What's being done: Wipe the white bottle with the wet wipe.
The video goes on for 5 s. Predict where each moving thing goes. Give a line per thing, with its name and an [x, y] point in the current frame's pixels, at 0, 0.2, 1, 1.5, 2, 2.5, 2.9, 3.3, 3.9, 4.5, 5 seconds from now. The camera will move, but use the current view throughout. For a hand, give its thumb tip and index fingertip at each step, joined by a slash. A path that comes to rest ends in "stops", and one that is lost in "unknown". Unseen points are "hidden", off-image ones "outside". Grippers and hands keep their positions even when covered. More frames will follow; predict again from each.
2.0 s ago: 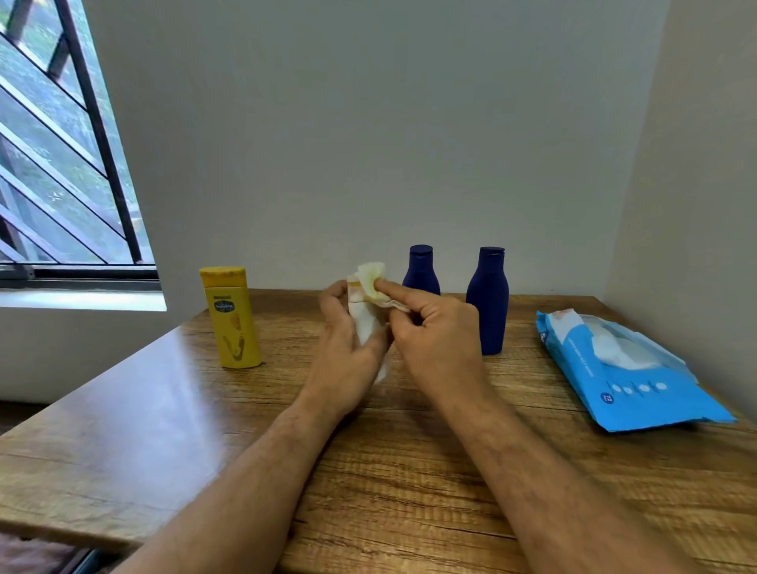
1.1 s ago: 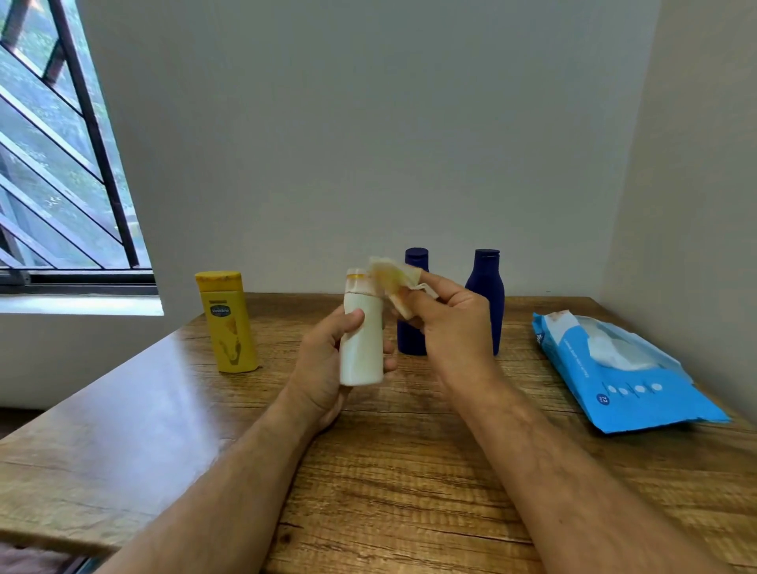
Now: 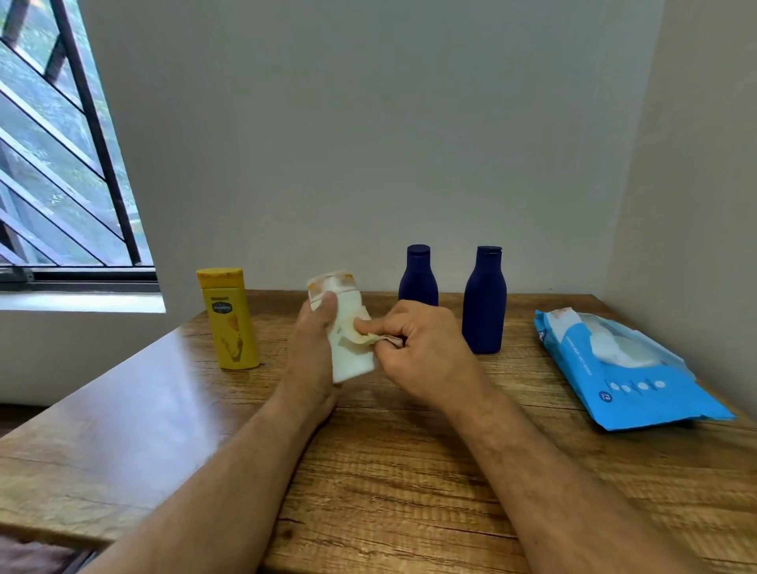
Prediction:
white bottle with orange-striped cap: [343, 328] [334, 326] [326, 329] [332, 327] [332, 314] [355, 320] [353, 318] [354, 316] stops
crumpled white wet wipe: [361, 331] [360, 338] [363, 335] [346, 339] [379, 328] [380, 324] [380, 329] [383, 318] [382, 320] [393, 320] [381, 332]
left hand: [337, 293]/[348, 292] [311, 294]/[342, 302] [306, 296]/[344, 312] [306, 302]/[342, 314] [338, 307]/[333, 298] [348, 323]/[336, 297] [344, 325]/[333, 300] [386, 330]/[325, 305] [380, 333]/[332, 318] [378, 359]/[325, 333] [299, 338]/[257, 314]
right hand: [370, 332]/[356, 313] [374, 341]/[355, 325] [357, 337]/[346, 319] [356, 344]/[341, 321] [377, 329]/[366, 313] [384, 327]/[375, 311] [383, 330]/[374, 315] [387, 321]/[379, 305] [383, 322]/[378, 305] [394, 322]/[386, 308] [383, 335]/[375, 321]

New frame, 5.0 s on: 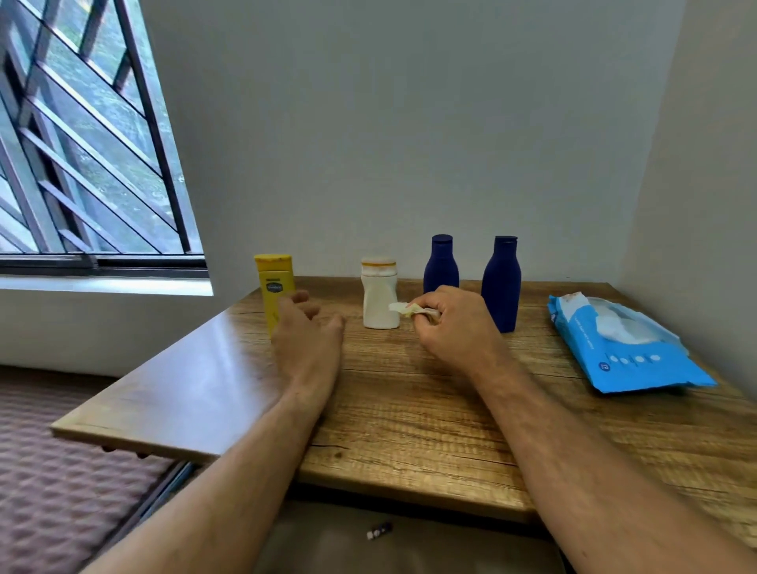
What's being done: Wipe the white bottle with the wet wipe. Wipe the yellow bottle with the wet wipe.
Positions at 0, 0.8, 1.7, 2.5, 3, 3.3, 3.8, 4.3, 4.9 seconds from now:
yellow lotion bottle: [277, 293] [301, 289] [389, 327] [381, 317] stops
crumpled white wet wipe: [409, 309] [404, 304] [397, 304] [383, 338] [391, 308] [378, 339] [378, 349] [398, 308] [399, 302]
left hand: [340, 313]/[306, 292] [326, 282]/[290, 272] [347, 298]/[388, 303] [361, 286]/[399, 296] [375, 291]/[409, 299] [373, 289]/[410, 303] [369, 287]/[402, 303] [366, 288]/[403, 296] [362, 286]/[397, 296]
right hand: [411, 312]/[404, 300] [408, 306]/[400, 295] [401, 307]/[391, 299] [391, 343]/[381, 337] [398, 315]/[389, 303] [384, 341]/[371, 334] [383, 352]/[372, 345] [400, 310]/[390, 303] [402, 311]/[392, 303]

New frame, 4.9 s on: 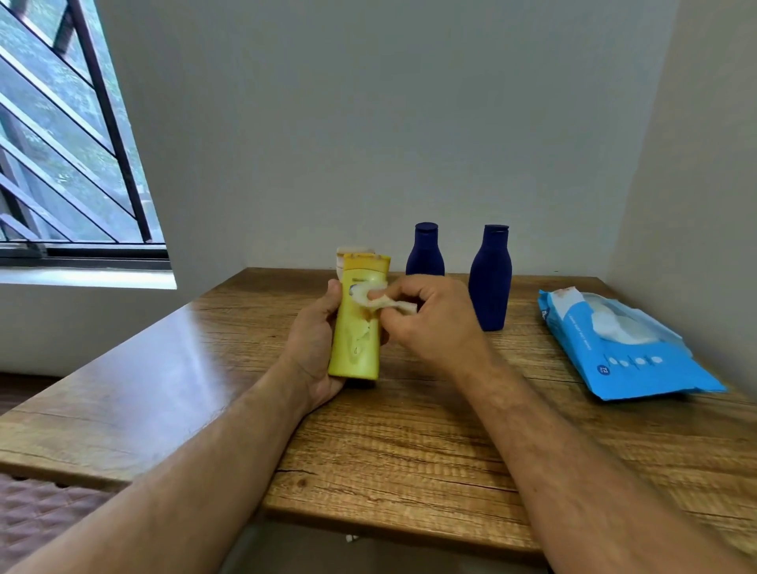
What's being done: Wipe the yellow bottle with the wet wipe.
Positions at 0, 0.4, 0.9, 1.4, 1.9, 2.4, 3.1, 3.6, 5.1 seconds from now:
crumpled white wet wipe: [376, 298] [370, 299] [356, 332] [364, 330] [390, 289] [362, 329] [356, 348] [398, 268] [358, 330]
left hand: [335, 279]/[375, 291] [344, 283]/[376, 293] [332, 281]/[369, 294] [334, 281]/[367, 295] [348, 277]/[386, 295] [349, 291]/[378, 302] [348, 290]/[378, 300] [378, 296]/[384, 320] [345, 301]/[379, 307]
right hand: [379, 309]/[369, 299] [373, 308]/[366, 300] [356, 339]/[354, 329] [369, 333]/[357, 328] [388, 292]/[374, 280] [365, 336]/[355, 334] [361, 356]/[349, 353] [396, 272]/[389, 259] [357, 330]/[352, 326]

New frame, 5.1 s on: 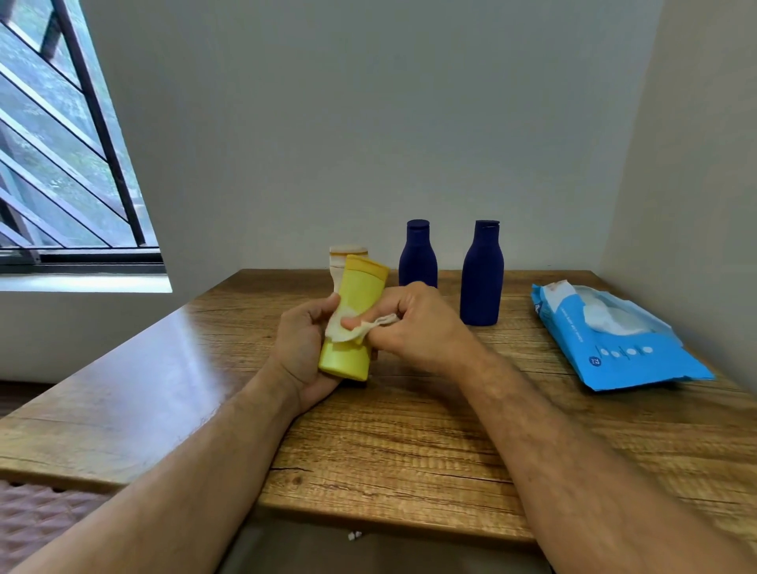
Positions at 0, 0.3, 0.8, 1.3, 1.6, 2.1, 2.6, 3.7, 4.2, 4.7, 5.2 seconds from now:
yellow lotion bottle: [354, 317] [353, 318] [337, 307] [333, 308] [354, 317] [340, 310] [337, 313] [361, 339] [339, 336] [318, 330] [328, 324]
crumpled white wet wipe: [351, 328] [360, 326] [350, 349] [354, 325] [367, 295] [345, 318] [334, 355] [358, 338] [353, 361] [347, 367] [357, 353]
left hand: [338, 299]/[372, 304] [338, 301]/[373, 305] [317, 293]/[357, 295] [314, 294]/[353, 293] [336, 295]/[368, 302] [320, 294]/[356, 293] [320, 299]/[359, 303] [346, 318]/[381, 318] [318, 323]/[363, 317] [298, 323]/[345, 313] [305, 317]/[347, 304]
right hand: [350, 328]/[345, 324] [365, 319]/[347, 312] [348, 348]/[340, 338] [355, 330]/[350, 321] [373, 291]/[358, 279] [355, 315]/[338, 304] [332, 353]/[327, 346] [370, 336]/[350, 316] [367, 359]/[340, 340] [365, 364]/[330, 346] [365, 354]/[348, 342]

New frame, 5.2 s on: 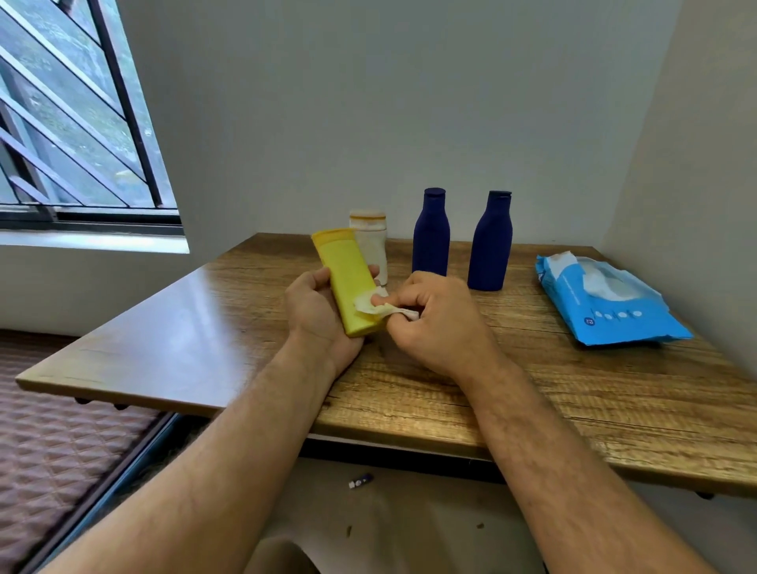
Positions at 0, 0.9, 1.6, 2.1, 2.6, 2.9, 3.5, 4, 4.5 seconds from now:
yellow lotion bottle: [349, 282] [360, 287] [353, 286] [372, 291] [371, 292] [385, 297] [384, 291] [381, 265] [380, 277]
crumpled white wet wipe: [377, 305] [368, 317] [376, 304] [388, 278] [384, 278] [407, 261] [416, 258] [448, 241] [408, 260]
left hand: [329, 274]/[367, 265] [348, 272]/[378, 272] [337, 275]/[357, 266] [360, 277]/[365, 261] [363, 273]/[374, 271] [392, 271]/[408, 292] [389, 302]/[402, 257] [375, 294]/[396, 251] [375, 302]/[395, 260]
right hand: [384, 307]/[369, 295] [371, 322]/[362, 309] [384, 306]/[370, 295] [387, 285]/[384, 268] [383, 282]/[380, 279] [408, 264]/[407, 254] [419, 260]/[417, 238] [449, 235]/[452, 220] [415, 269]/[414, 247]

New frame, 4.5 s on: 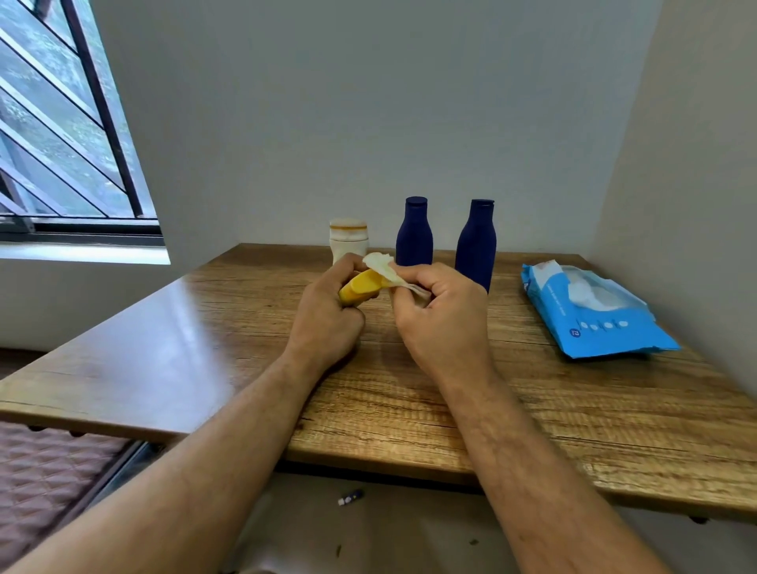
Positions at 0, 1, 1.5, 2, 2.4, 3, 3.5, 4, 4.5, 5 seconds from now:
yellow lotion bottle: [361, 288] [357, 283] [366, 277] [354, 288] [365, 279] [355, 288] [350, 275] [366, 277] [370, 277] [360, 268]
crumpled white wet wipe: [388, 270] [360, 283] [352, 290] [365, 277] [359, 294] [378, 274] [365, 286] [393, 267] [381, 287] [394, 270]
left hand: [356, 313]/[376, 269] [360, 301]/[371, 273] [381, 287]/[369, 266] [355, 306]/[369, 272] [371, 292]/[368, 270] [356, 305]/[373, 269] [360, 299]/[355, 259] [363, 305]/[358, 250] [378, 299]/[364, 256] [381, 279]/[355, 251]
right hand: [394, 280]/[394, 256] [371, 292]/[364, 264] [365, 298]/[354, 271] [372, 289]/[366, 259] [369, 295]/[361, 268] [385, 281]/[381, 249] [373, 289]/[367, 258] [404, 276]/[400, 245] [386, 287]/[383, 262] [408, 269]/[410, 240]

